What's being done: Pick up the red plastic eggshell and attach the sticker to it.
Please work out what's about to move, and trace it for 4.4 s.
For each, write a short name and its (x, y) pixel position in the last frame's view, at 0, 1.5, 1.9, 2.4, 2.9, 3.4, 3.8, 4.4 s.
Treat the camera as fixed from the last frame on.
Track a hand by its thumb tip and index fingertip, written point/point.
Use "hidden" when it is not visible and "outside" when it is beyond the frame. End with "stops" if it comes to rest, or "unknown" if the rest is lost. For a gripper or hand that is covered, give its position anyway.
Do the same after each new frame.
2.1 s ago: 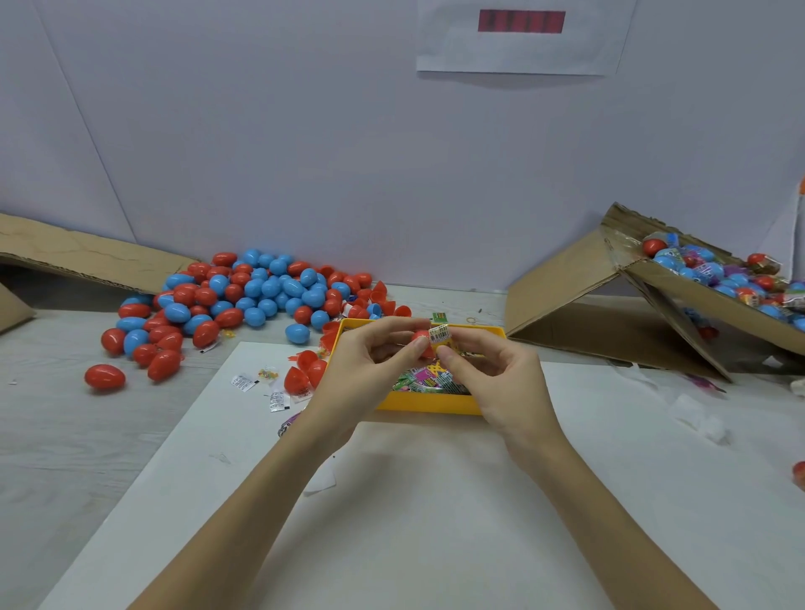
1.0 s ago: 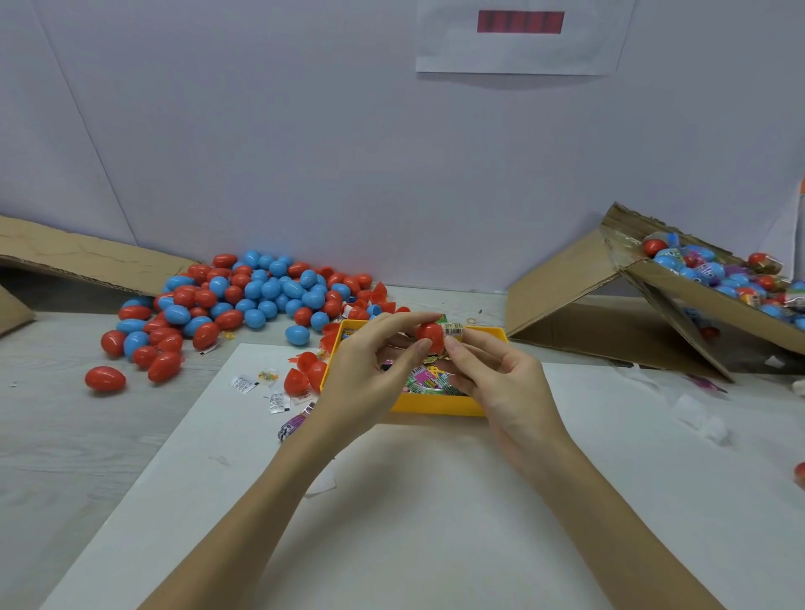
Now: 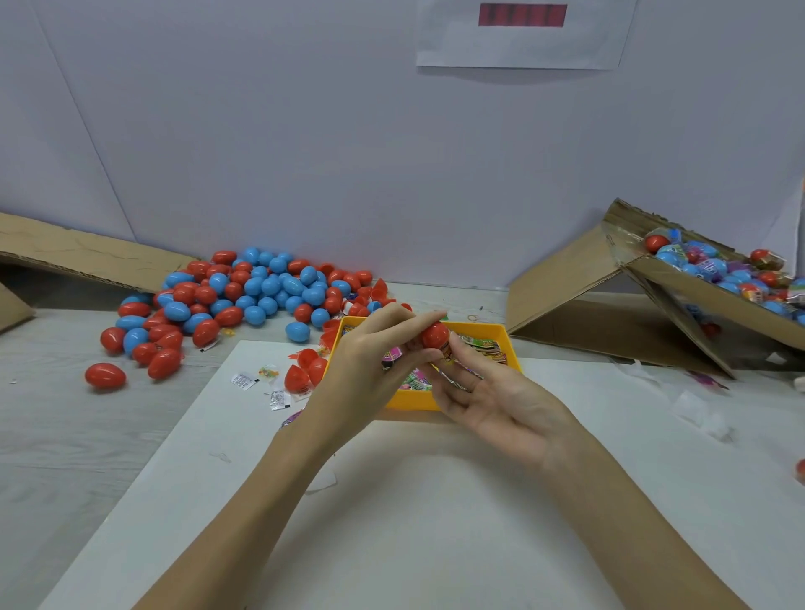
red plastic egg: (435, 336) (441, 334) (434, 334) (432, 332) (431, 339) (437, 338) (661, 208) hidden
green and yellow sticker sleeve: (443, 352) (442, 347) (448, 334) (442, 331) (443, 339) (444, 337) (663, 199) hidden
blue plastic egg: (254, 316) (254, 316) (254, 316) (254, 316) (254, 316) (254, 316) (254, 316) (307, 315)
left hand: (430, 351)/(439, 308) (424, 332)/(439, 315) (424, 331)/(438, 307) (430, 342)/(436, 310) (429, 332)/(434, 308) (429, 345)/(431, 318) (373, 320)/(382, 316) (281, 316)/(277, 304)
right hand: (444, 336)/(428, 339) (443, 332)/(414, 340) (443, 345)/(444, 325) (450, 337)/(439, 331) (440, 346)/(442, 325) (448, 341)/(445, 340) (628, 205)/(604, 207) (483, 332)/(467, 317)

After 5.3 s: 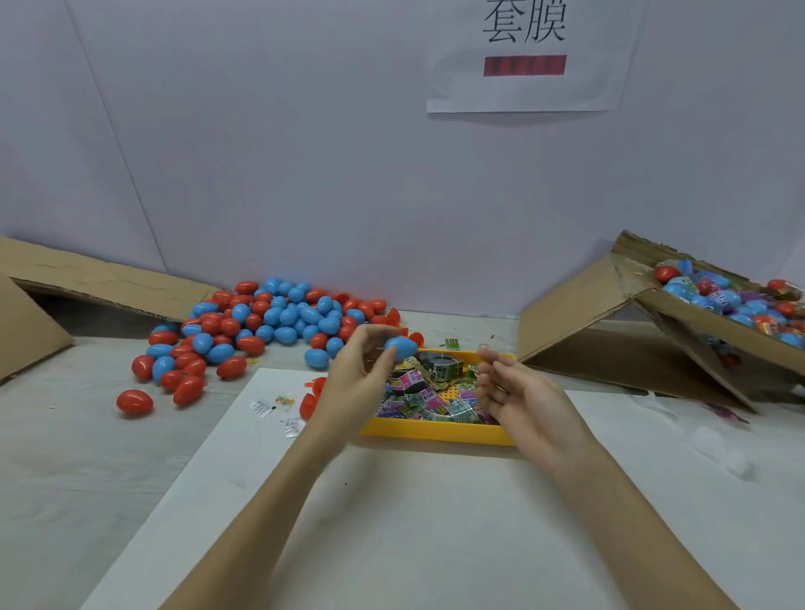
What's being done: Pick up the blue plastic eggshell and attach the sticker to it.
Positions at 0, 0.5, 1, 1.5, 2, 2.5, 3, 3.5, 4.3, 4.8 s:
blue plastic egg: (400, 347) (444, 371) (440, 374) (403, 348) (407, 357) (414, 382) (406, 376) (406, 374) (429, 375) (432, 374)
green sticker sleeve: hidden hidden hidden (483, 403) (465, 404) (458, 377) (443, 385) (443, 381) (467, 381) (463, 382)
left hand: (394, 347)/(397, 332) (414, 362)/(434, 347) (432, 370)/(445, 356) (401, 351)/(406, 336) (406, 356)/(409, 345) (441, 384)/(442, 375) (427, 381)/(435, 368) (429, 370)/(438, 362) (432, 380)/(441, 347) (437, 379)/(436, 354)
right hand: (488, 367)/(474, 354) (450, 374)/(453, 351) (456, 371)/(448, 361) (462, 391)/(453, 386) (463, 382)/(465, 379) (468, 369)/(465, 360) (468, 379)/(458, 368) (459, 376)/(451, 365) (469, 369)/(467, 382) (470, 368)/(468, 376)

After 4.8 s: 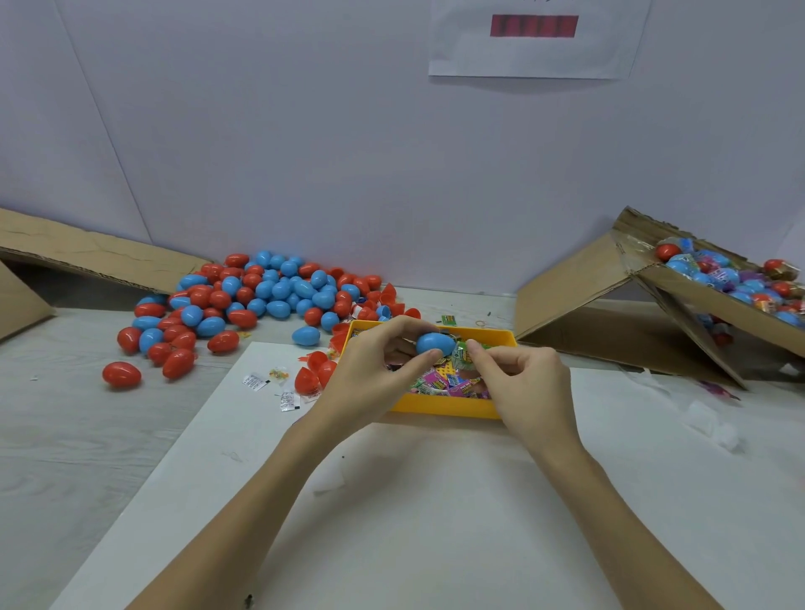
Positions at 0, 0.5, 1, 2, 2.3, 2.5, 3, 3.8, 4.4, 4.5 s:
green sticker sleeve: (463, 356) (458, 352) (453, 345) (449, 341) (449, 349) (453, 355) (453, 351) (453, 351) (448, 345) (448, 346)
left hand: (437, 352)/(436, 328) (437, 359)/(440, 335) (439, 354)/(435, 319) (439, 350)/(437, 316) (442, 361)/(439, 311) (440, 362)/(449, 304) (440, 344)/(454, 302) (439, 341)/(454, 316) (438, 351)/(442, 317) (439, 351)/(443, 325)
right hand: (471, 342)/(467, 350) (468, 339)/(458, 353) (450, 357)/(458, 343) (454, 347)/(454, 331) (457, 339)/(444, 337) (459, 343)/(444, 339) (456, 335)/(429, 340) (458, 332)/(431, 337) (455, 340)/(439, 336) (457, 343)/(441, 342)

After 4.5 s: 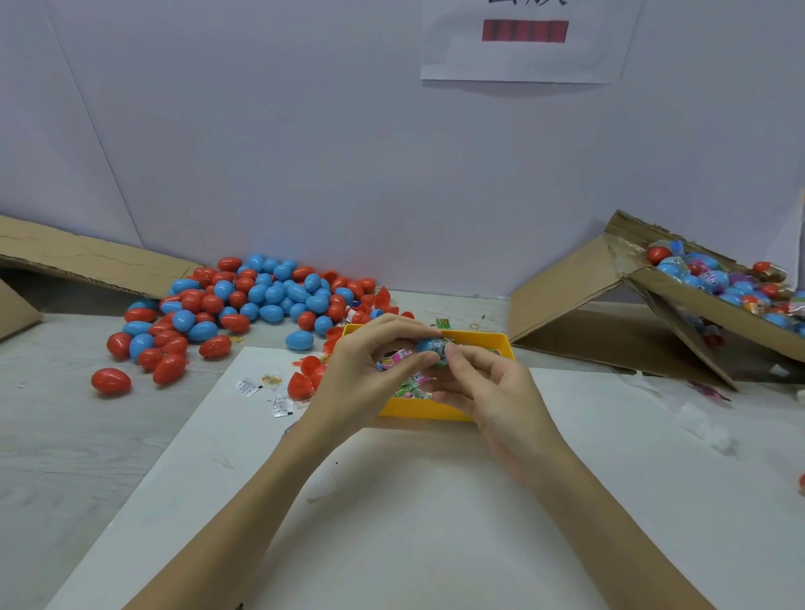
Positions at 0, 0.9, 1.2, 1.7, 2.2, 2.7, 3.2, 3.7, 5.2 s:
blue plastic egg: (299, 341) (299, 341) (302, 341) (350, 321) (429, 343) (424, 355) (404, 339) (397, 346) (416, 349)
pink and purple sticker sleeve: hidden hidden hidden hidden hidden hidden hidden (430, 373) (450, 352)
left hand: (432, 355)/(436, 330) (291, 341)/(272, 324) (309, 345)/(306, 327) (358, 331)/(357, 306) (421, 353)/(425, 320) (416, 346)/(427, 336) (398, 335)/(404, 323) (396, 338)/(397, 325) (419, 354)/(417, 317)
right hand: (450, 347)/(434, 346) (521, 314)/(497, 310) (501, 331)/(475, 327) (489, 336)/(463, 340) (426, 362)/(439, 339) (442, 354)/(433, 322) (442, 366)/(430, 365) (433, 368)/(424, 382) (455, 351)/(452, 362)

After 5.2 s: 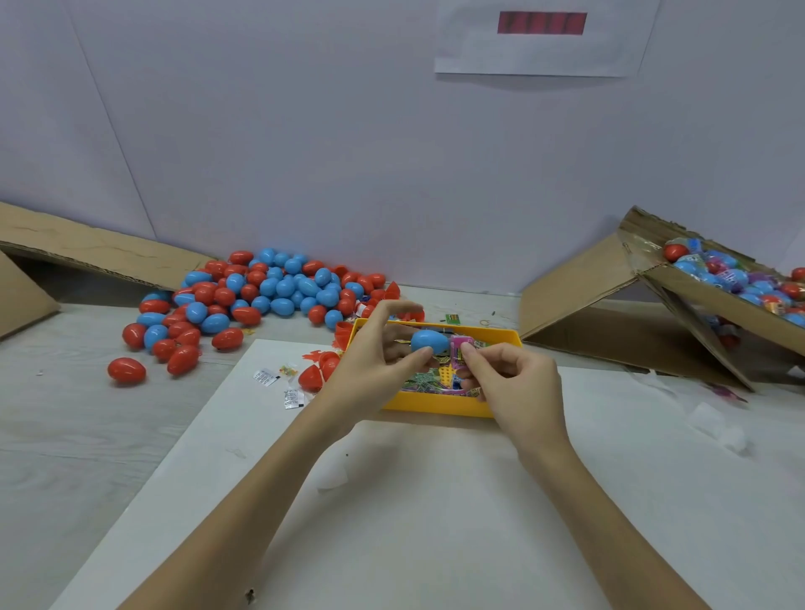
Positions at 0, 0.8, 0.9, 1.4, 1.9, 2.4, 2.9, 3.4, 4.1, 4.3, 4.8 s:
blue plastic egg: (430, 342) (432, 350) (432, 349) (437, 345) (443, 343) (442, 342) (440, 341) (446, 341) (446, 341) (445, 345) (449, 355)
pink and purple sticker sleeve: (462, 347) (454, 357) (454, 356) (453, 346) (458, 338) (457, 338) (459, 342) (459, 352) (456, 356) (453, 360) (456, 367)
left hand: (431, 349)/(429, 311) (438, 358)/(437, 333) (437, 358)/(436, 333) (439, 356)/(445, 328) (442, 347)/(444, 323) (442, 341)/(444, 322) (455, 361)/(445, 314) (448, 359)/(455, 304) (447, 357)/(449, 313) (440, 355)/(446, 320) (444, 361)/(458, 331)
right hand: (467, 346)/(464, 357) (462, 350)/(454, 355) (463, 351)/(455, 351) (457, 349)/(452, 350) (466, 341)/(466, 331) (464, 343)/(464, 328) (458, 351)/(459, 334) (462, 345)/(447, 337) (459, 341)/(437, 341) stops

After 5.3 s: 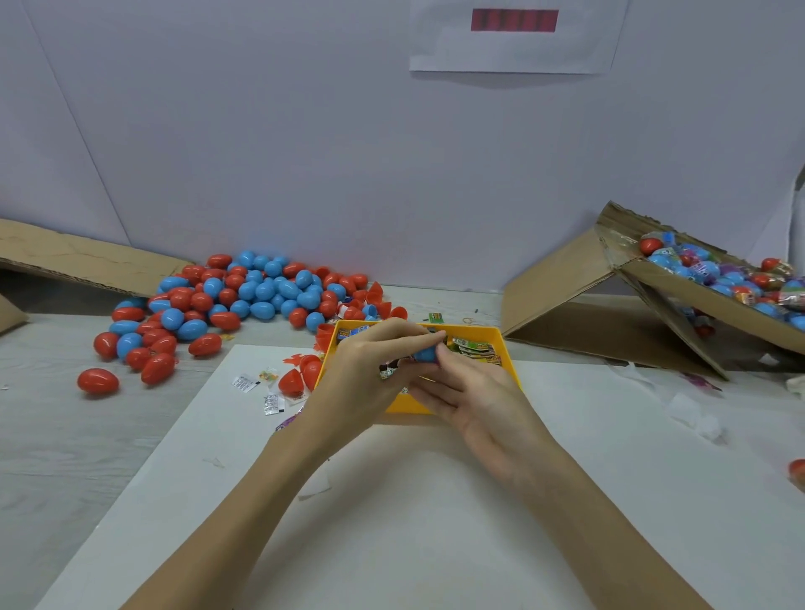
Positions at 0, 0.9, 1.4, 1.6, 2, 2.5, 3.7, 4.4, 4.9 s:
blue plastic egg: hidden hidden hidden hidden hidden hidden (379, 345) (410, 351) (409, 342)
pile of wrapped plastic eggs: (722, 273) (803, 288) outside outside (785, 277) stops
left hand: (421, 363)/(440, 328) (422, 373)/(430, 361) (426, 379)/(430, 383) (429, 380)/(430, 388) (390, 354)/(392, 353) (301, 319)/(303, 273) (413, 352)/(389, 334) (413, 364)/(407, 334) (405, 352)/(409, 327)
right hand: (437, 346)/(417, 343) (602, 229)/(627, 220) (668, 242)/(679, 238) (690, 257)/(697, 255) (557, 235)/(548, 246) (449, 350)/(440, 345) (446, 349)/(435, 339) (419, 349)/(422, 345) (445, 342)/(437, 336)

